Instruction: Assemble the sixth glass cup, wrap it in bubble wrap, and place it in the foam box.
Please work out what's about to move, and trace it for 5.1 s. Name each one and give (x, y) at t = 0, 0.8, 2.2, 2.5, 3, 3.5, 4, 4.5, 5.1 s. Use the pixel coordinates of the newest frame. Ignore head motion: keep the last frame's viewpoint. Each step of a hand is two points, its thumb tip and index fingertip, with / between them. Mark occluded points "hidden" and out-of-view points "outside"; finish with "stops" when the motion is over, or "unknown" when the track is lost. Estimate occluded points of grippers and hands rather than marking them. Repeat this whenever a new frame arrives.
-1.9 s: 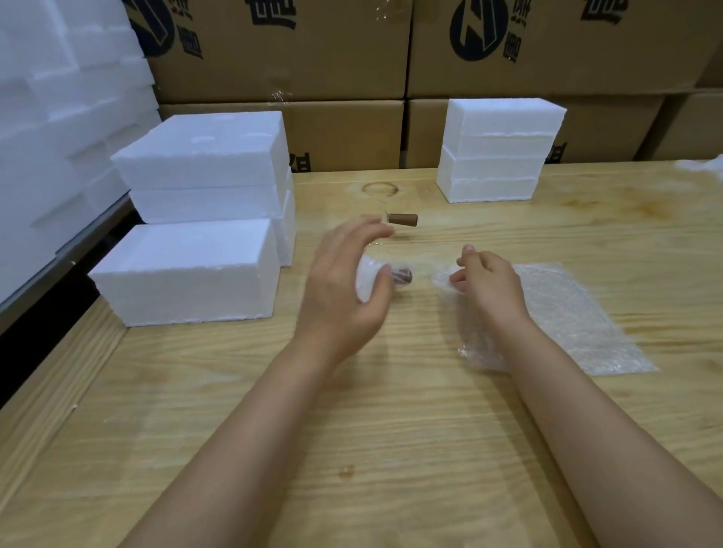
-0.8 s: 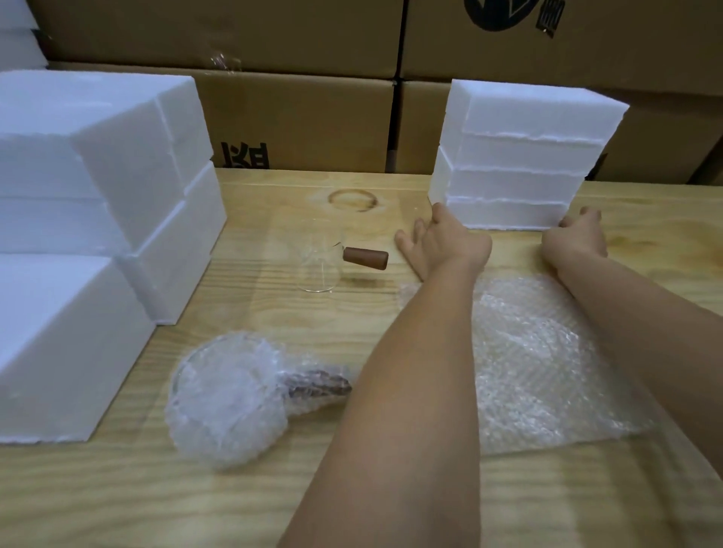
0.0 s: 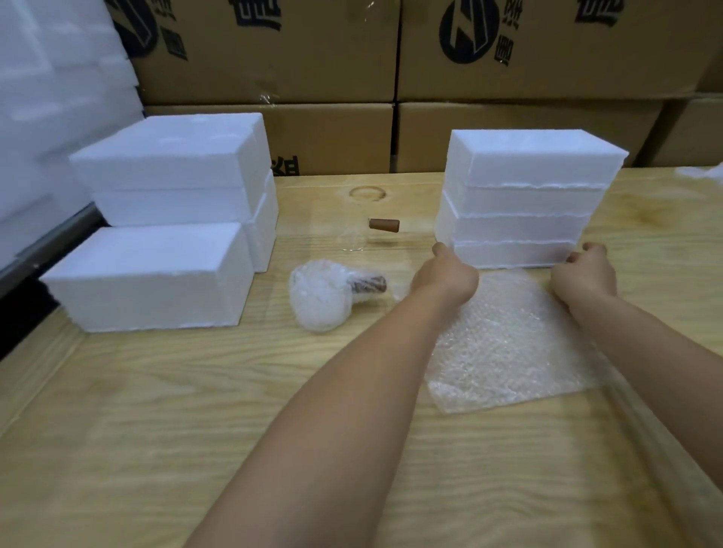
bubble-wrapped glass cup: (330, 294) (330, 294) (330, 294) (330, 294) (330, 294) (330, 294) (340, 265) (343, 241) (331, 240)
white foam box lid: (534, 158) (524, 137) (317, 317) (323, 311) (303, 444) (344, 429) (341, 449) stops
white foam box base: (525, 201) (517, 199) (265, 432) (264, 379) stops
white two-piece foam box: (513, 241) (487, 255) stops
left hand: (457, 271)/(443, 253) (409, 142)/(429, 141) (235, 291)/(218, 326) (231, 279)/(246, 273) (209, 367)/(184, 365) (245, 349)/(233, 357) (314, 237)/(300, 250) (304, 265)/(317, 222) (306, 278)/(294, 214)
right hand: (564, 270)/(587, 250) (648, 159)/(607, 152) (422, 296)/(425, 331) (420, 298)/(403, 268) (417, 350)/(416, 402) (405, 345)/(424, 386) (374, 269)/(370, 266) (384, 235)/(391, 237) (381, 238)/(386, 221)

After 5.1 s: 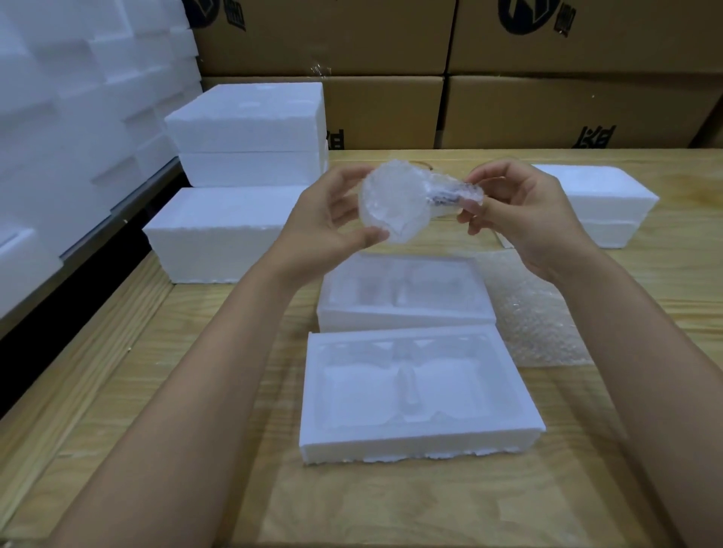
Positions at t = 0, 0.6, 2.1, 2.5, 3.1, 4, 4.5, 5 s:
bubble-wrapped glass cup: (409, 200) (408, 191) (385, 264) (382, 272) (384, 270) (384, 270) (384, 270) hidden
white foam box lid: (416, 391) (416, 391) (416, 391) (416, 391) (416, 391) (422, 188) (440, 181) (408, 241)
left hand: (385, 234)/(376, 174) (382, 206)/(388, 174) (328, 254)/(347, 249) (322, 255)/(345, 258) (315, 265)/(277, 297) (335, 157)/(342, 152) (357, 209)/(368, 157) (354, 245)/(334, 205)
right hand: (459, 198)/(467, 182) (458, 185)/(454, 172) (426, 277)/(435, 257) (425, 292)/(435, 277) (507, 267)/(519, 319) (506, 165)/(501, 197) (539, 170)/(514, 169) (493, 277)/(498, 254)

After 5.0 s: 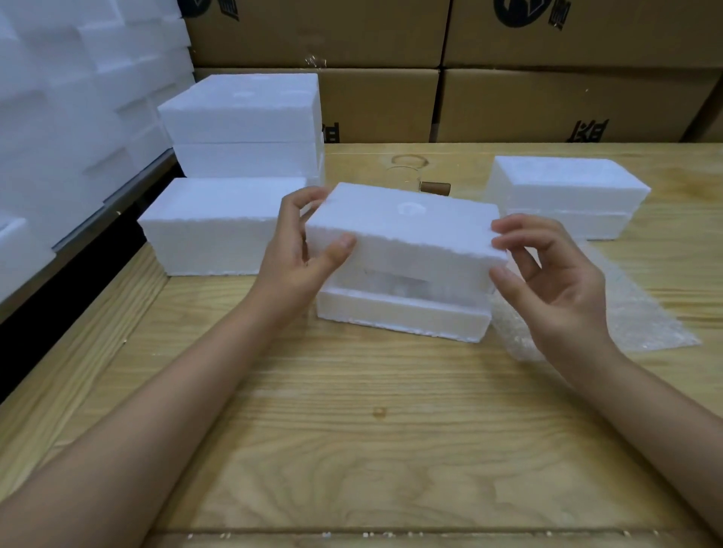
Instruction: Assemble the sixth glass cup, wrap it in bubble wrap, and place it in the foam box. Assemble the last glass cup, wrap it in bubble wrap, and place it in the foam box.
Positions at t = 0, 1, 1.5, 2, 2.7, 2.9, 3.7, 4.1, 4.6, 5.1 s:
white foam box lid: (404, 232) (412, 252) (417, 250) (435, 231) (433, 228) (421, 184) (198, 135) (206, 138) (220, 139) (220, 139)
white foam box base: (402, 307) (405, 314) (413, 311) (430, 289) (432, 281) (412, 245) (202, 194) (215, 196) (225, 198) (225, 198)
left hand: (351, 234)/(331, 196) (362, 286)/(349, 226) (359, 320)/(349, 235) (363, 287)/(355, 206) (365, 281)/(358, 208) (331, 198)/(325, 145) (121, 132)/(155, 122) (118, 168)/(148, 175) (145, 172)/(151, 162) (317, 241)/(298, 192)
right hand: (489, 266)/(494, 243) (462, 320)/(478, 260) (468, 324)/(475, 250) (498, 289)/(500, 210) (504, 273)/(498, 197) (487, 248)/(502, 145) (261, 196)/(288, 109) (277, 195)/(325, 111) (449, 185)/(462, 174) (444, 196)/(439, 191)

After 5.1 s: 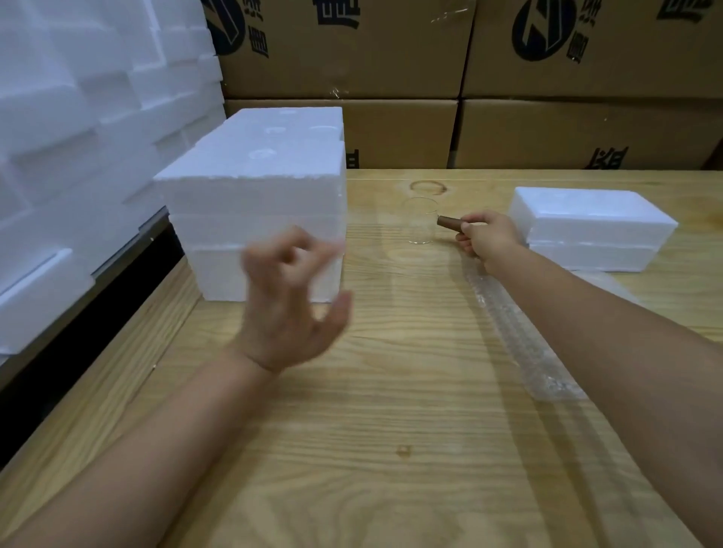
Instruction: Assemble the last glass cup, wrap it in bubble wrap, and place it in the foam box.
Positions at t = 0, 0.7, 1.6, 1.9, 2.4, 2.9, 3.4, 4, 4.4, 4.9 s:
glass cup with wooden handle: (421, 221) (417, 286) (429, 292) (434, 294) (423, 285) (432, 295) (431, 289) (427, 279) (424, 275) (434, 286)
left hand: (348, 279)/(333, 233) (438, 310)/(389, 255) (445, 314)/(414, 264) (442, 309)/(413, 263) (442, 303)/(400, 257) (441, 316)/(412, 266) (439, 310)/(410, 261) (460, 321)/(398, 214) (448, 300)/(424, 237) (446, 310)/(429, 253)
right hand: (465, 225)/(460, 220) (478, 279)/(466, 271) (442, 256)/(471, 274) (403, 277)/(457, 273) (426, 302)/(444, 274) (437, 262)/(465, 292) (411, 289)/(452, 273) (484, 253)/(484, 249) (479, 249)/(466, 271) (450, 248)/(459, 272)

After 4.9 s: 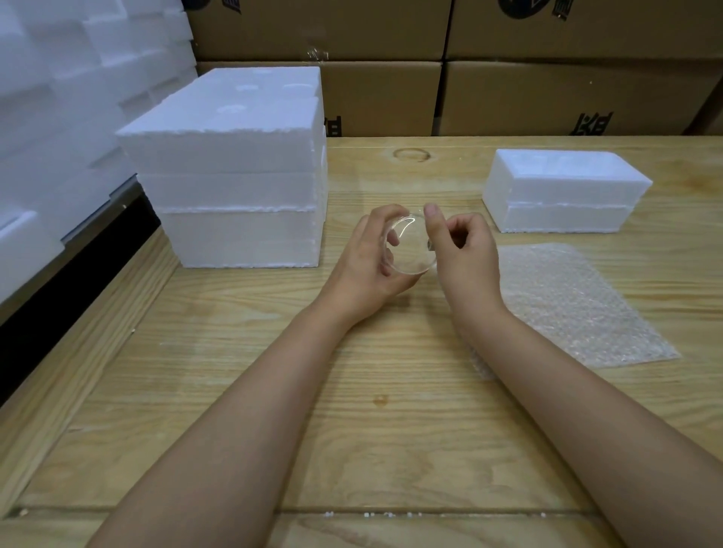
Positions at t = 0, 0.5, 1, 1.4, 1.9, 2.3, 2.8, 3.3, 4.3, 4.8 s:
glass cup with wooden handle: (409, 243) (409, 242) (394, 232) (406, 240) (407, 239) (412, 239) (397, 239) (403, 226) (398, 212) (400, 205)
left hand: (424, 270)/(406, 213) (418, 273)/(402, 216) (423, 257)/(396, 204) (425, 266)/(404, 211) (411, 273)/(397, 219) (420, 270)/(404, 216) (429, 264)/(402, 201) (442, 259)/(365, 163) (384, 200)/(422, 206) (387, 199)/(397, 197)
right hand: (425, 205)/(436, 231) (371, 251)/(424, 226) (403, 238)/(411, 221) (426, 206)/(432, 235) (367, 246)/(425, 227) (393, 216)/(426, 228) (435, 200)/(430, 218) (472, 196)/(461, 216) (382, 225)/(423, 220) (411, 218)/(415, 218)

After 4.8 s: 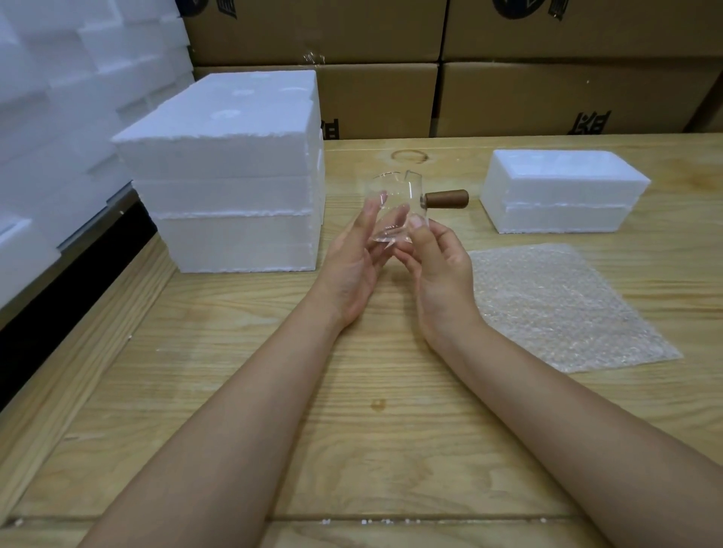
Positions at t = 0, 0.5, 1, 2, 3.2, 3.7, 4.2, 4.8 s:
glass cup with wooden handle: (396, 208) (405, 208) (401, 208) (412, 208) (414, 216) (408, 222) (400, 228) (411, 236)
left hand: (382, 202)/(393, 200) (401, 213)/(387, 188) (394, 219)/(396, 197) (416, 226)/(410, 219) (423, 252)/(398, 211) (398, 209)/(393, 206) (393, 213)/(395, 208) (424, 256)/(398, 217)
right hand: (408, 221)/(411, 220) (406, 215)/(432, 212) (425, 214)/(412, 221) (434, 203)/(430, 203) (433, 198)/(437, 200) (432, 200)/(417, 212) (489, 187)/(447, 190) (468, 192)/(461, 221)

